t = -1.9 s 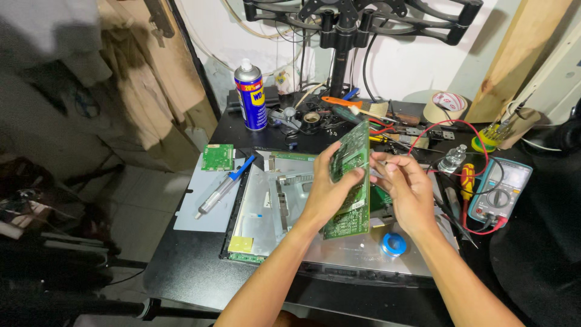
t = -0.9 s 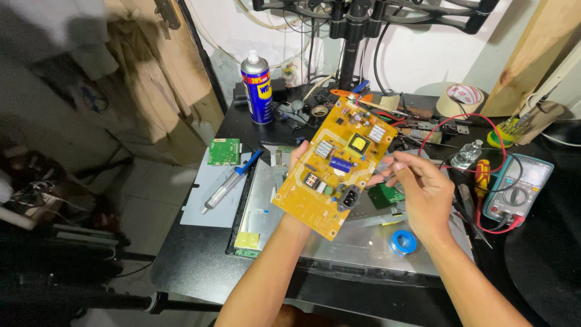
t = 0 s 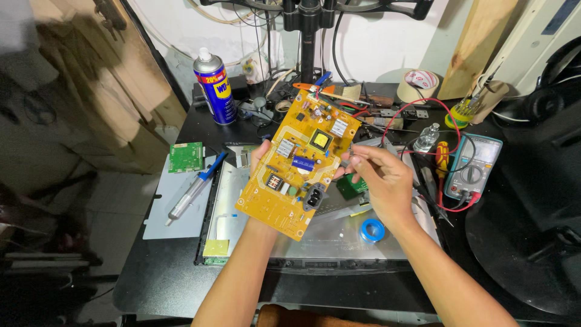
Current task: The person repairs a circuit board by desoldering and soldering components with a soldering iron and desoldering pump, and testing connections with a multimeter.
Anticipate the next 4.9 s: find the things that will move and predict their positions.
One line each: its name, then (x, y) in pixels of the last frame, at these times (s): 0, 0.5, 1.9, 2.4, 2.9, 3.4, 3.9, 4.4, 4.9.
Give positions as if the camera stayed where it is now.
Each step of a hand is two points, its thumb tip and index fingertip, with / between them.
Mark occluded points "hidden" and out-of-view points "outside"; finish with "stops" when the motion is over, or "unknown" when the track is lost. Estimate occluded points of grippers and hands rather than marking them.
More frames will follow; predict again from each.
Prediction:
yellow and green power supply circuit board: (299, 163) (302, 164) (307, 164) (308, 164) (308, 164) (308, 166) (308, 168) (314, 168) (333, 164)
left hand: (267, 139)/(305, 128) (271, 140)/(308, 130) (281, 141)/(316, 137) (282, 142)/(315, 137) (283, 140)/(316, 135) (283, 143)/(319, 135) (282, 141)/(319, 136) (287, 141)/(321, 141) (303, 146)/(318, 136)
right hand: (355, 161)/(354, 148) (349, 162)/(349, 153) (346, 163)/(344, 154) (346, 164)/(345, 157) (345, 164)/(344, 156) (349, 162)/(352, 155) (346, 163)/(345, 151) (353, 155)/(346, 143) (374, 143)/(364, 137)

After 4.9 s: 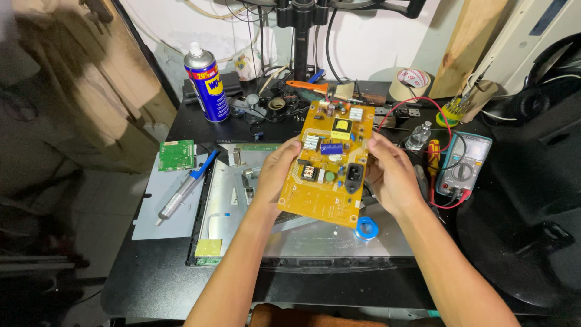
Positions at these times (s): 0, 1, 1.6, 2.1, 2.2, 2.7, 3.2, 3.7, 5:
tiny electronic component with wire leads: hidden (339, 143) (333, 150) (332, 153) (333, 154) hidden hidden hidden hidden
left hand: (297, 144)/(313, 134) (333, 163)/(336, 142) (330, 161)/(330, 147) (327, 160)/(326, 149) stops
right hand: (368, 142)/(358, 135) (342, 173)/(340, 141) (338, 186)/(337, 144) stops

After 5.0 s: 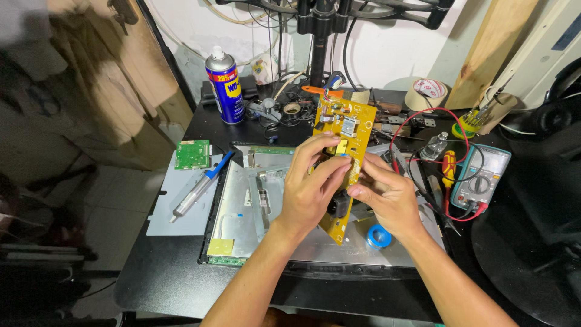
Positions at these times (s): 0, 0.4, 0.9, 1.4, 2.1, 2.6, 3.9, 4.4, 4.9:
yellow and green power supply circuit board: (343, 169) (344, 169) (345, 170) (350, 169) (358, 175) (375, 175) (405, 198) (397, 196) (393, 200)
tiny electronic component with wire leads: hidden hidden hidden hidden hidden (326, 146) (364, 165) hidden hidden
left hand: (348, 167)/(346, 158) (347, 167)/(347, 158) (339, 162)/(339, 152) (333, 158)/(335, 149) (325, 153)/(335, 153) (319, 149)/(322, 144) (356, 171)/(361, 157) (367, 181)/(366, 170) (365, 181)/(362, 172)
right hand: (350, 192)/(352, 155) (350, 192)/(349, 158) (349, 184)/(345, 151) (339, 183)/(351, 135) (359, 164)/(369, 134) (395, 146)/(394, 132) (381, 162)/(367, 156) (375, 166)/(361, 162) (372, 167)/(359, 165)

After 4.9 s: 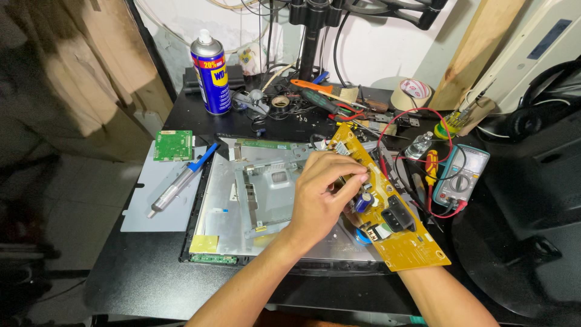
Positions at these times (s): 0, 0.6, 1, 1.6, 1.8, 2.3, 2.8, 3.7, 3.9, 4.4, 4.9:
yellow and green power supply circuit board: (383, 198) (378, 198) (370, 197) (366, 196) (368, 196) (368, 192) (379, 187) (378, 191) (378, 191) (379, 195) (376, 197)
left hand: (362, 180)/(361, 170) (361, 177)/(360, 169) (355, 171)/(356, 164) (353, 169)/(355, 159) (355, 171)/(356, 159) (339, 159)/(339, 151) (329, 152)/(331, 147) (335, 158)/(337, 153) (334, 156)/(335, 150) (350, 172)/(352, 164) (351, 172)/(351, 164)
right hand: (364, 165)/(351, 163) (361, 166)/(349, 165) (358, 168)/(346, 167) (356, 164)/(344, 159) (365, 161)/(348, 161) (357, 163)/(352, 146) (379, 156)/(363, 152) (373, 158)/(354, 159) (375, 160)/(354, 158) (368, 166)/(348, 163) (362, 163)/(345, 160)

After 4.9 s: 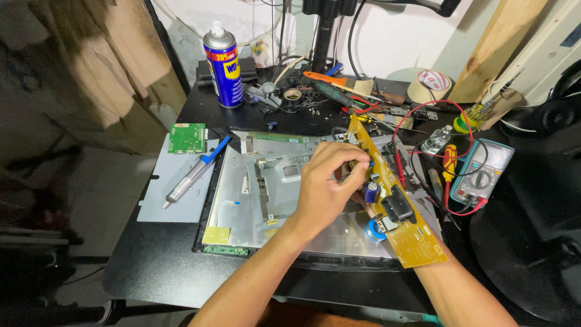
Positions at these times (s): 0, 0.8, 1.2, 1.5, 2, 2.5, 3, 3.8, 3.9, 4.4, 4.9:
yellow and green power supply circuit board: (390, 193) (385, 192) (376, 191) (378, 193) (379, 196) (350, 191) (349, 198) stops
left hand: (365, 167)/(365, 158) (366, 167)/(363, 157) (364, 167)/(366, 158) (363, 164)/(363, 150) (358, 165)/(363, 162) (331, 153)/(337, 151) (345, 151)/(352, 147) (352, 159)/(356, 154) stops
right hand: (376, 158)/(359, 155) (373, 158)/(362, 152) (374, 156)/(367, 145) (384, 145)/(359, 158) (422, 152)/(372, 144) (382, 147)/(374, 140) (363, 159)/(367, 150) (364, 163)/(368, 155) (364, 163)/(369, 156) stops

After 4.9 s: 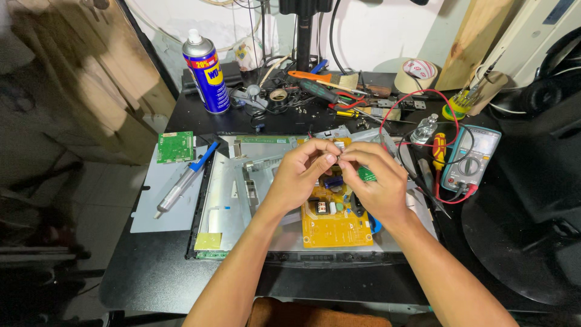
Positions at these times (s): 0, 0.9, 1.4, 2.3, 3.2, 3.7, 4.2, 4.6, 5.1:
yellow and green power supply circuit board: (333, 193) (333, 193) (333, 193) (333, 193) (331, 191) (314, 136) (292, 136) (254, 126) (253, 126)
tiny electronic component with wire leads: (338, 157) (340, 158) (338, 159) (335, 159) hidden hidden hidden (331, 168) (254, 146)
left hand: (333, 157)/(337, 154) (333, 157)/(338, 156) (333, 158)/(338, 157) (330, 158)/(332, 151) (320, 176)/(307, 171) (292, 144)/(298, 125) (332, 171)/(312, 127) (225, 130)/(271, 101) (217, 127)/(275, 109)
right hand: (343, 163)/(346, 154) (346, 161)/(348, 154) (343, 163)/(345, 155) (339, 168)/(337, 156) (366, 162)/(362, 161) (364, 141)/(360, 140) (355, 150)/(345, 153) (334, 171)/(334, 170) (262, 151)/(259, 140)

